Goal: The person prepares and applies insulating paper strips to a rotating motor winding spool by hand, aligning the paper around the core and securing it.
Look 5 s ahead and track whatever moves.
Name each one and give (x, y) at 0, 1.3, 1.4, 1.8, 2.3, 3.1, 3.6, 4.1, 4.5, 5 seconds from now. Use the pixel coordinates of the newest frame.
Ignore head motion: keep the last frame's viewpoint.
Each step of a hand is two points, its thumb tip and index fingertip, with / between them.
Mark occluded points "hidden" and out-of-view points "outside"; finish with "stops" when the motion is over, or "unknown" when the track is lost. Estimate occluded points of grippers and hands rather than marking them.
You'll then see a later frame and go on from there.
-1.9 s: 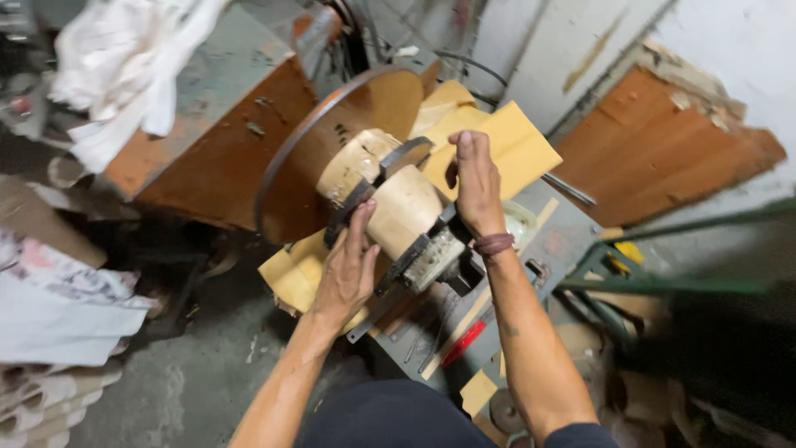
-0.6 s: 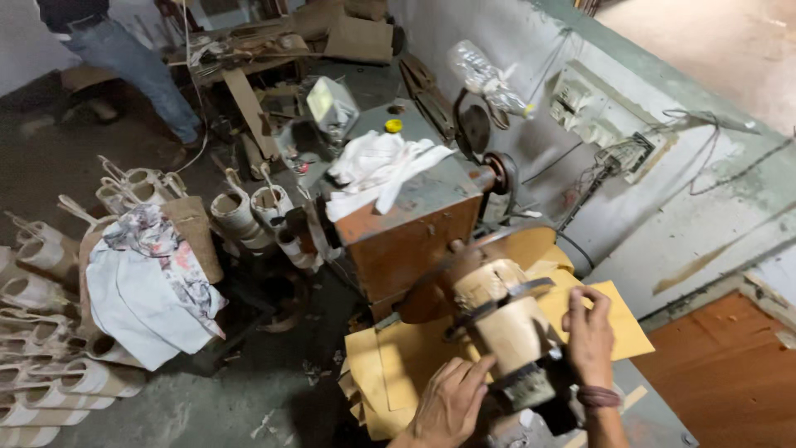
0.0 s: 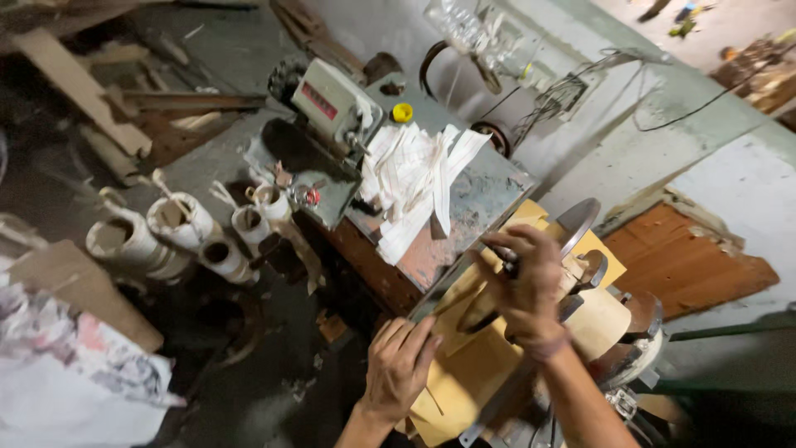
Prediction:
white insulating tape strip: hidden (450, 344) (497, 372) (572, 438) (571, 340) (572, 307) (569, 314) (574, 309) (522, 336) (498, 335)
left hand: (438, 339)/(431, 321) (452, 384)/(460, 377) (473, 398)/(486, 392) (560, 431)/(569, 418) (542, 297)/(549, 285) (547, 274)/(561, 270) (539, 284)/(557, 276) (539, 288)/(565, 281) (483, 349)/(504, 336) (489, 351)/(501, 347)
right hand: (478, 259)/(507, 234) (479, 355)/(500, 351) (521, 382)/(543, 384) (581, 432)/(591, 441) (599, 366)/(626, 377) (568, 382)/(591, 365) (536, 338)/(554, 334) (589, 374)/(617, 374) outside/(568, 415) (527, 363)/(566, 369)

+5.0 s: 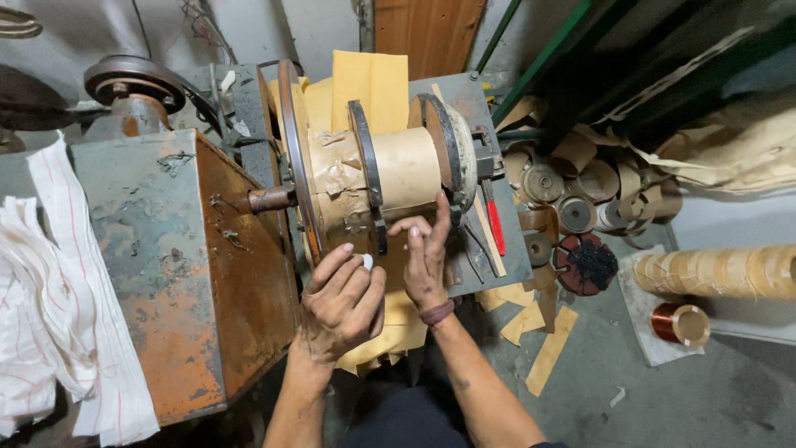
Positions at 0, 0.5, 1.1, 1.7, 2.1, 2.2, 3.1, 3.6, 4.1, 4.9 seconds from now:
white insulating tape strip: (367, 261) (367, 257) (353, 256) (370, 241) (369, 237) (369, 236) (365, 227) (369, 240) (370, 253) (352, 272)
left hand: (376, 283)/(380, 269) (377, 279)/(381, 264) (365, 280)/(369, 267) (371, 268)/(369, 248) unknown
right hand: (415, 228)/(443, 194) (411, 222)/(428, 188) (395, 250)/(405, 193) (499, 185)/(518, 166) (424, 156)/(436, 126) (418, 163)/(431, 134) (535, 182)/(530, 177) (397, 260)/(452, 187) (386, 265)/(405, 194) (360, 252)/(448, 191)

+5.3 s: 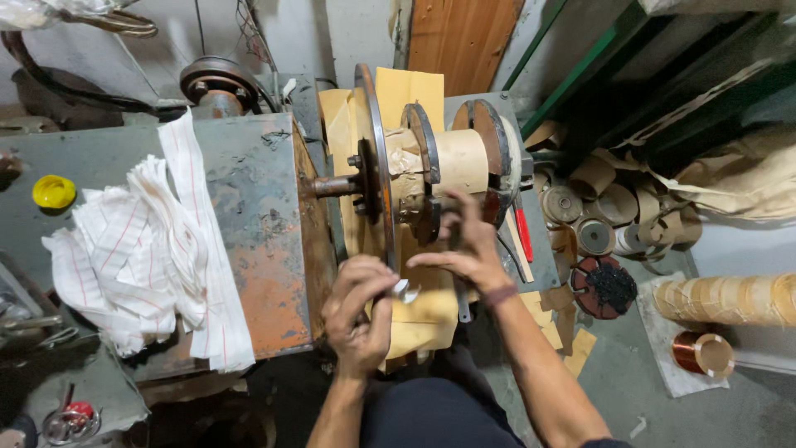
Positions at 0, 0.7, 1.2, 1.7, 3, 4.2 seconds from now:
white insulating tape strip: (404, 290) (407, 334) (450, 326) (519, 266) (469, 189) (469, 185)
left hand: (387, 298)/(396, 283) (394, 348)/(398, 328) (440, 322)/(438, 319) (518, 272)/(517, 239) (414, 194)/(411, 186) (437, 247)/(438, 208)
right hand: (413, 255)/(457, 187) (424, 273)/(444, 205) (514, 242)/(515, 178) (521, 273)/(528, 243) (521, 180)/(541, 176) (521, 178)/(537, 177)

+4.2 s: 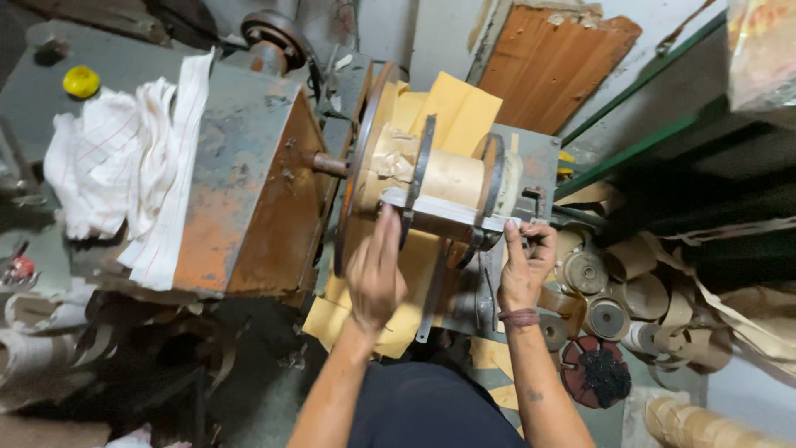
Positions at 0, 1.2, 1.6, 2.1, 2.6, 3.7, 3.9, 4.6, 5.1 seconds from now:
white insulating tape strip: (450, 212) (456, 210) (435, 207) (457, 208) (441, 200) (440, 210) (440, 210) (440, 210) hidden
left hand: (397, 257)/(398, 220) (455, 243)/(474, 205) (425, 244)/(381, 190) (445, 249)/(463, 215) (439, 242)/(459, 207) (353, 173)/(333, 139) (354, 171)/(335, 134) (353, 184)/(342, 154) (360, 179)/(347, 130)
right hand: (512, 226)/(528, 231) (581, 189)/(610, 187) (576, 268)/(598, 273) (568, 276)/(594, 276) (524, 235)/(544, 223) (456, 192)/(475, 179) (469, 189)/(474, 177) (512, 196)/(522, 181) (416, 292)/(471, 219)

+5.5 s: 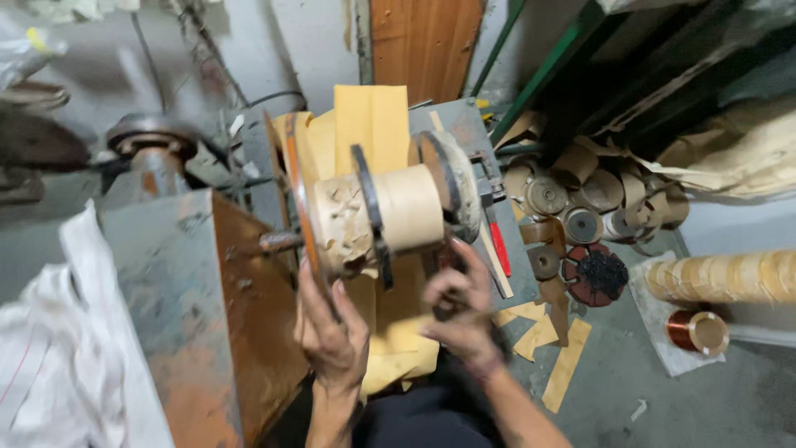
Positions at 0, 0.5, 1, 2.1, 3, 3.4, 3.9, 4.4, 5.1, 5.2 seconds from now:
paper-wrapped winding spool with flanges: (381, 214) (340, 256) hidden (374, 220) (361, 225) (361, 219) (361, 227) (360, 237) (372, 232) (371, 229)
left hand: (332, 285)/(299, 261) (300, 337)/(257, 335) unknown
right hand: (422, 305)/(460, 242) (428, 203)/(447, 165) (413, 203)/(419, 174) (525, 256)/(526, 215) (361, 322)/(394, 225) (364, 318)/(428, 224) (366, 321)/(399, 223) (369, 308)/(368, 235) (456, 312)/(481, 224) (461, 299)/(479, 214)

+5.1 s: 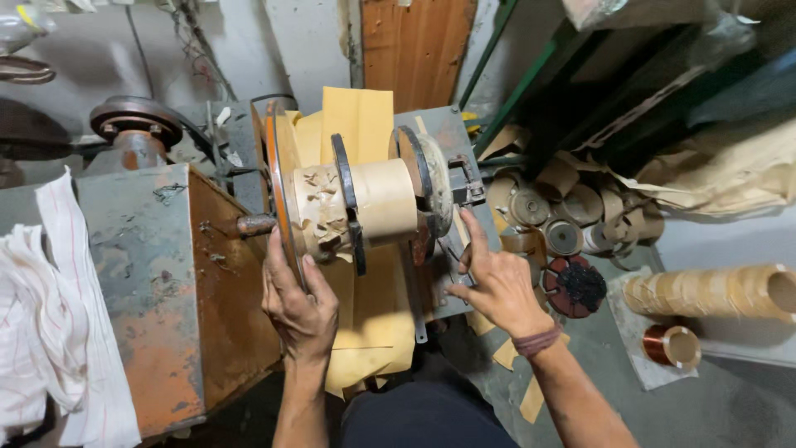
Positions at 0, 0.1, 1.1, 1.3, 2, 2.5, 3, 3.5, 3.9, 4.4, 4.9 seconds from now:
white insulating tape strip: hidden hidden (96, 301) (96, 301) (99, 317) (106, 301) (112, 287) (103, 292) (77, 308) (158, 267) (159, 277)
left hand: (301, 257)/(269, 229) (300, 257)/(268, 229) (243, 447)/outside outside outside (79, 301)/(39, 247) (67, 312)/(82, 294) (95, 328)/(99, 280) (48, 328)/(69, 315) (71, 340)/(81, 324) (73, 342)/(85, 325)
right hand: (436, 290)/(461, 203) (442, 279)/(461, 196) (293, 338)/(287, 311) (167, 418)/(143, 388) (128, 343)/(134, 318) (164, 372)/(163, 345) (159, 370)/(167, 349) (154, 371)/(154, 352) (149, 366)/(154, 347) (83, 175)/(90, 132) (102, 185)/(96, 129)

